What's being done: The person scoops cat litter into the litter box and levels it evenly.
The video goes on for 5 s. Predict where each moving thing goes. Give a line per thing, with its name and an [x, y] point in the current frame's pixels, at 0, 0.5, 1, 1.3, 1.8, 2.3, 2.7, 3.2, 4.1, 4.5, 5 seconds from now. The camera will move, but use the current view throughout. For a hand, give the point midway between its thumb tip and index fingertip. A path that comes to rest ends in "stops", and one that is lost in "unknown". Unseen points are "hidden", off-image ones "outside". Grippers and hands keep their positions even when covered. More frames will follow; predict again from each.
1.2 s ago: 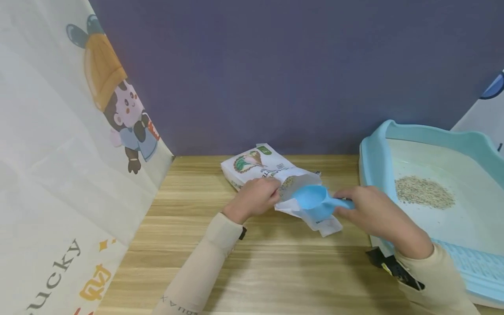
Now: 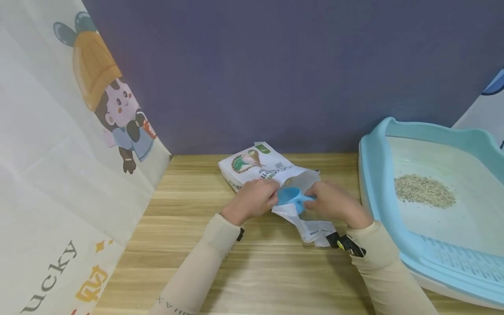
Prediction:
light blue plastic scoop: [293, 198] [288, 193] [289, 193] [287, 191] [288, 192] [289, 193] [289, 193] [290, 192] [302, 189] [308, 190] [323, 191]
right hand: [314, 206] [307, 204] [306, 203] [299, 199] [300, 200] [303, 213] [302, 211] [305, 205] [325, 203] [335, 203] [352, 202]

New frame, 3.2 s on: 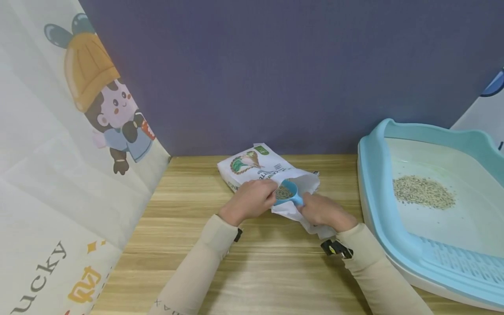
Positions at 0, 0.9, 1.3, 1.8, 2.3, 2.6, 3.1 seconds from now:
light blue plastic scoop: [288, 192] [301, 190] [307, 191] [322, 191] [338, 189] [352, 184] [370, 169]
right hand: [304, 206] [324, 204] [334, 203] [351, 203] [373, 203] [386, 200] [401, 187]

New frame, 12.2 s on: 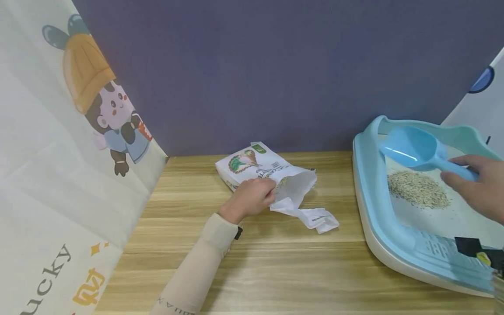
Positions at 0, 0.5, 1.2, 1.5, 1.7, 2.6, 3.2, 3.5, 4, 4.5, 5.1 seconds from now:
light blue plastic scoop: [420, 151] [335, 196] [293, 196] [291, 195] [291, 195] [288, 192] [287, 191] [286, 192] [286, 192] [285, 192] [290, 194]
right hand: [461, 170] [358, 200] [313, 203] [310, 204] [310, 202] [304, 201] [300, 200] [299, 202] [299, 205] [299, 208] [307, 205]

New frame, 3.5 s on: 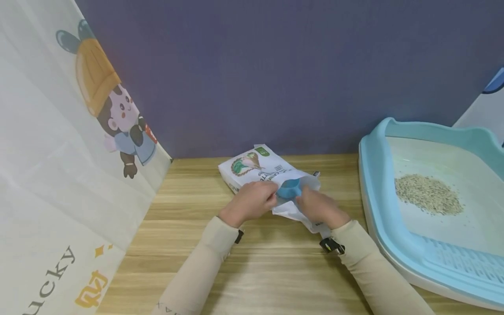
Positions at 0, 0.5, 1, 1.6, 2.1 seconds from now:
light blue plastic scoop: [290, 190] [290, 190] [290, 190] [294, 192] [302, 188]
right hand: [303, 200] [303, 203] [303, 205] [312, 202] [328, 200]

